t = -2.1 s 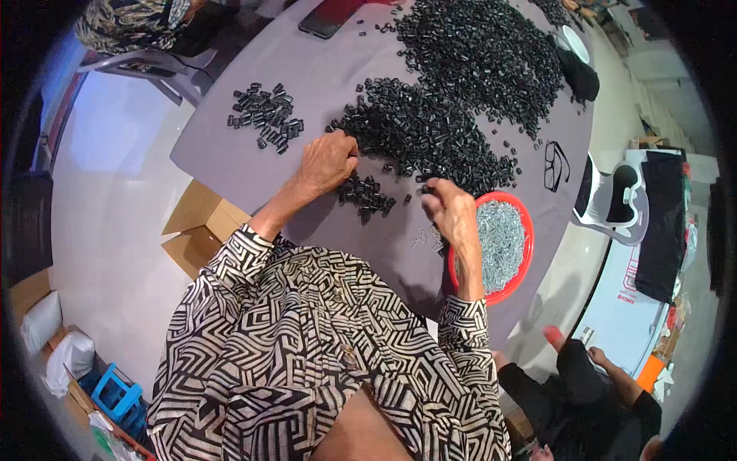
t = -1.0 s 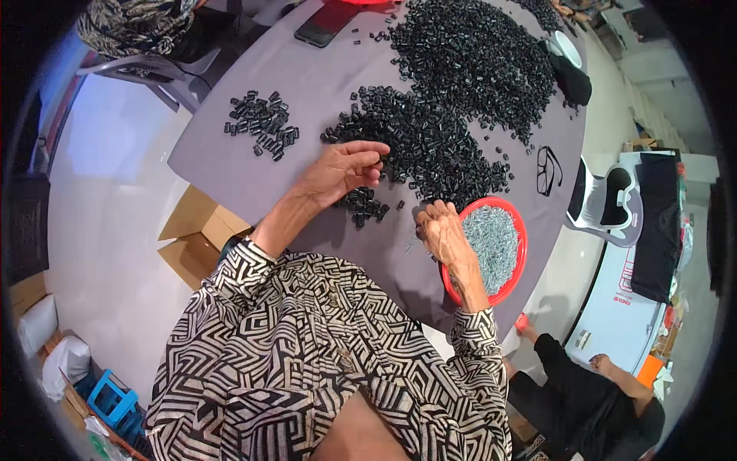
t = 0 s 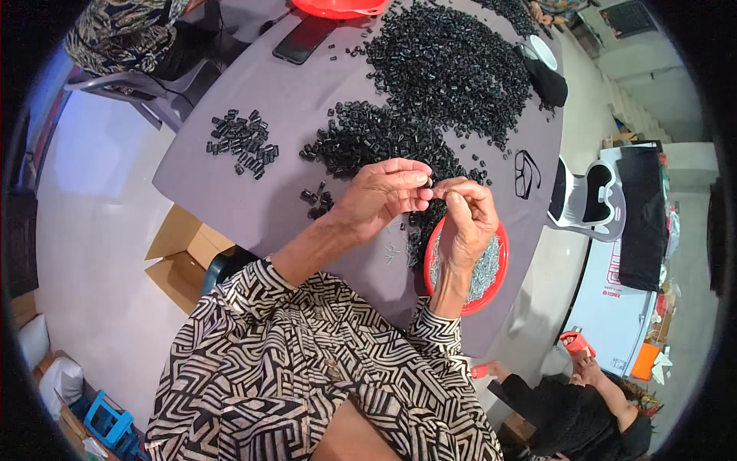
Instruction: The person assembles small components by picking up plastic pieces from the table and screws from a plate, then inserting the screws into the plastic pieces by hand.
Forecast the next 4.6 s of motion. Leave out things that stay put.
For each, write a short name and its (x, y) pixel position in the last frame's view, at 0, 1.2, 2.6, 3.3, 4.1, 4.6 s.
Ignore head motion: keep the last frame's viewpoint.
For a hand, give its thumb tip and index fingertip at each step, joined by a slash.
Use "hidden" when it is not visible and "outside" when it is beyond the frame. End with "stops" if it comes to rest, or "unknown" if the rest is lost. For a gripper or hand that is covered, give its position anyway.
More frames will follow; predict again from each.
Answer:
small black plastic insert: (428, 182) (430, 178) (391, 153) (358, 153) (418, 181) (422, 187)
small silver screw: (438, 190) (436, 179) (393, 148) (360, 149) (422, 178) (426, 183)
left hand: (417, 175)/(427, 173) (420, 171)/(426, 167) (383, 154)/(390, 153) (349, 154)/(355, 151) (413, 182)/(417, 179) (416, 191)/(422, 182)
right hand: (452, 194)/(455, 190) (442, 183)/(444, 180) (411, 174)/(408, 168) (364, 189)/(364, 187) (433, 189)/(434, 181) (428, 200)/(434, 188)

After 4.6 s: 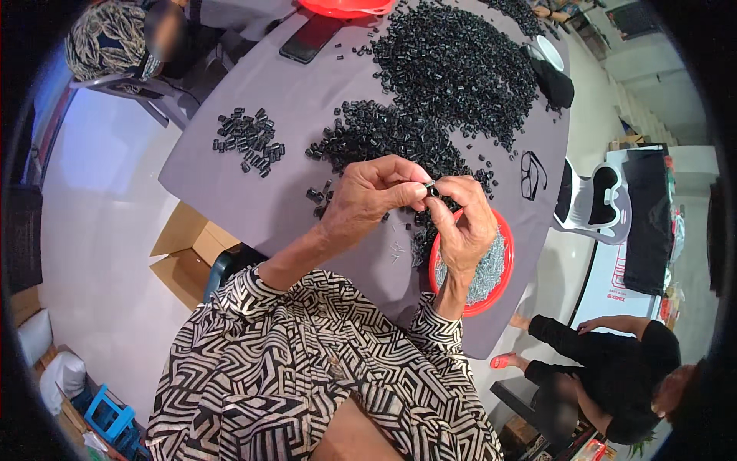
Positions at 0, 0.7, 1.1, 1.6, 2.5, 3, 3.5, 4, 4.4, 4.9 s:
black plastic housing: (433, 191) (449, 190) (443, 187) (436, 182) (429, 180) (423, 186) (419, 186) (398, 200) (382, 210) (364, 221)
left hand: (421, 190)/(427, 182) (426, 192)/(432, 185) (427, 192)/(433, 186) (424, 187)/(430, 181) (423, 186)/(425, 175) (416, 179)/(421, 181) (413, 177)/(421, 183) (398, 203)/(401, 210) (352, 241)/(355, 245) (362, 210)/(366, 224)
right hand: (433, 199)/(439, 188) (453, 195)/(454, 183) (451, 192)/(451, 176) (445, 187)/(443, 176) (428, 198)/(435, 170) (421, 200)/(430, 171) (417, 194)/(426, 171) (397, 218)/(401, 202) (352, 250)/(355, 237) (355, 230)/(373, 221)

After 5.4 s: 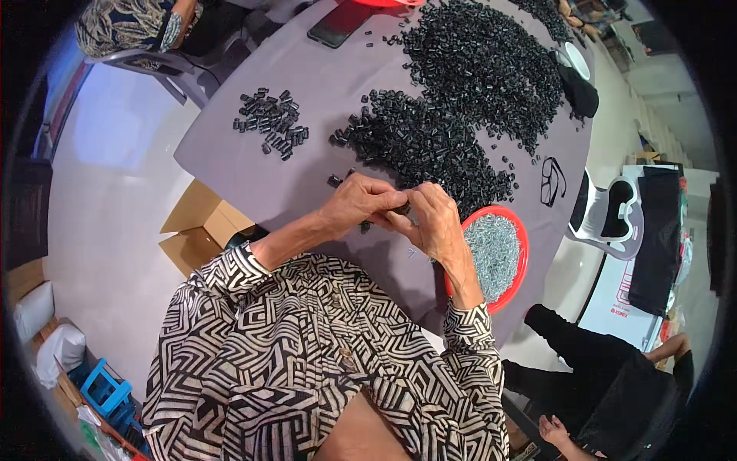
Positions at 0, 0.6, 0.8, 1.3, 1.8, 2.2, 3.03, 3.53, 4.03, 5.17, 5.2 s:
black plastic housing: (404, 207) hidden hidden hidden (316, 134) stops
small black plastic insert: hidden hidden hidden hidden hidden (426, 199) (438, 198) (425, 192) (457, 204) (448, 199) (446, 199)
small silver screw: hidden hidden hidden hidden hidden hidden hidden hidden (464, 206) (452, 197) (451, 197)
left hand: (403, 195)/(401, 211) (384, 239)/(384, 248) (378, 253)/(378, 263) (294, 138)/(289, 138) (298, 138)/(291, 124) (402, 201)/(407, 188) (433, 199)/(433, 199) (416, 189)/(423, 192) (449, 205)/(452, 205) (441, 202)/(443, 198) (440, 201)/(441, 197)
right hand: (392, 216)/(409, 205) (378, 245)/(396, 244) (380, 256)/(393, 259) (429, 209)/(429, 200) (432, 207)/(432, 200) (430, 208)/(433, 204) (441, 203)/(441, 196) (428, 217)/(426, 214) (467, 212)/(471, 204) (450, 203)/(452, 182) (449, 202)/(450, 182)

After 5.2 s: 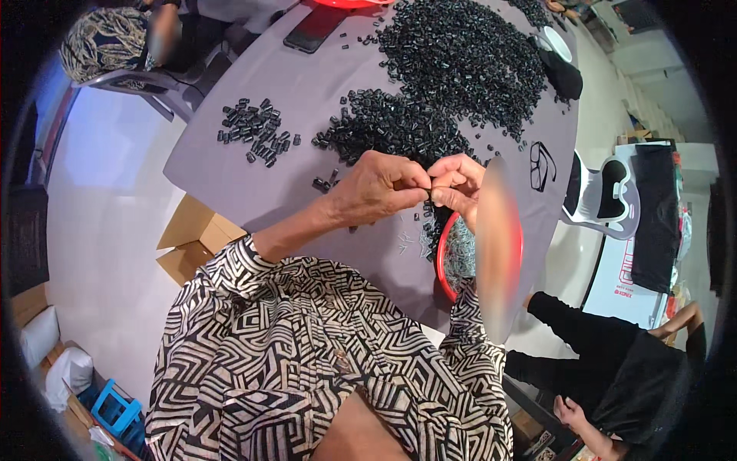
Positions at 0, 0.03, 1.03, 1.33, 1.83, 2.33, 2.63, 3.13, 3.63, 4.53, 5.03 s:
small black plastic insert: (430, 190) (427, 190) (345, 144) (373, 153) (451, 179) (457, 175) (458, 175) (455, 168) (454, 163) hidden hidden
small silver screw: (433, 188) (431, 187) (347, 139) (376, 148) (455, 176) (463, 174) (462, 172) hidden hidden hidden hidden
black plastic housing: hidden hidden hidden (386, 173) (468, 171) (474, 167) (471, 168) (462, 167) (459, 164) (443, 169) (447, 175)
left hand: (422, 193)/(424, 190) (421, 192)/(422, 189) (337, 150)/(342, 144) (368, 158)/(371, 153) (442, 185)/(447, 181) (448, 182)/(454, 178) (447, 181)/(454, 177) (451, 176)/(454, 172) (450, 170)/(453, 171) (440, 156)/(442, 168) (443, 169)/(444, 175)
right hand: (432, 194)/(431, 173) (430, 192)/(429, 172) (368, 192)/(365, 185) (392, 180)/(389, 170) (472, 178)/(474, 161) (484, 175)/(484, 155) (478, 176)/(483, 158) (469, 173)/(472, 158) (460, 173)/(464, 158) (438, 178)/(455, 156) (435, 181)/(448, 164)

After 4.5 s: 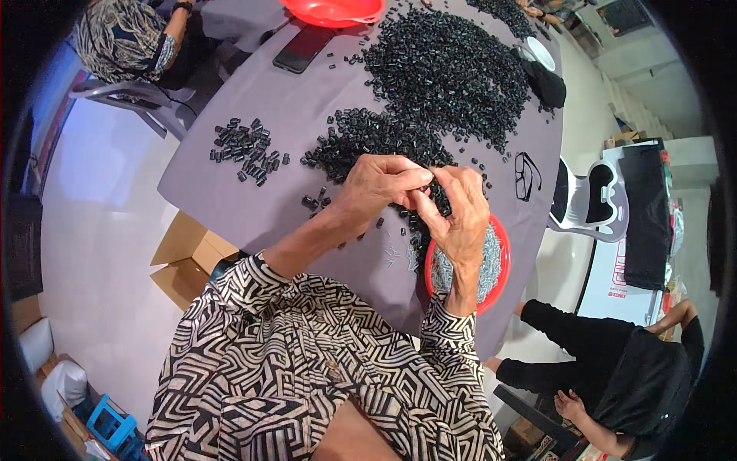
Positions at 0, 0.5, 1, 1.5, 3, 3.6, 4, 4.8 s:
left hand: (423, 172)/(426, 183) (427, 184)/(429, 191) (411, 203)/(414, 212) (348, 203)/(352, 212) (321, 151)/(297, 125) (346, 203)/(346, 197) (337, 199)/(335, 194) (356, 207)/(352, 202)
right hand: (422, 194)/(438, 172) (420, 197)/(432, 180) (409, 212)/(418, 204) (371, 229)/(374, 203) (404, 228)/(406, 217) (396, 234)/(399, 228) (398, 233)/(400, 231) (410, 220)/(401, 206)

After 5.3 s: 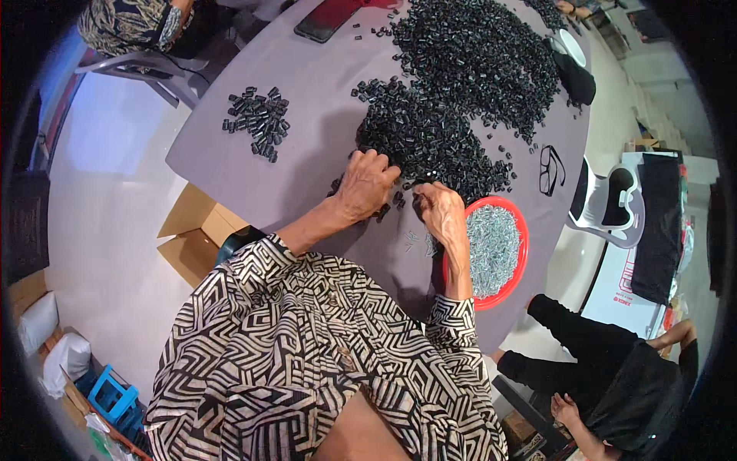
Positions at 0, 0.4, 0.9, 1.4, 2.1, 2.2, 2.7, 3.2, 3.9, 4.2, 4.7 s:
small black plastic insert: hidden hidden hidden hidden hidden hidden hidden (381, 171) (449, 194) (452, 195) (451, 189)
left hand: (389, 180)/(390, 180) (353, 162)/(357, 159) (351, 164)/(355, 159) (354, 172)/(354, 169) (348, 166)/(350, 158) (351, 167)/(353, 161) (378, 171)/(380, 162) (377, 174)/(378, 171) (441, 192)/(451, 189) (444, 197)/(452, 191) (442, 190)/(450, 186)
right hand: (427, 199)/(419, 185) (432, 201)/(427, 190) (443, 205)/(439, 196) (442, 207)/(440, 199) (448, 214)/(447, 207) (448, 213)/(447, 206) (453, 215)/(451, 210) (444, 211)/(441, 203) (465, 198)/(468, 184) (461, 200)/(465, 182) (458, 195)/(459, 176)

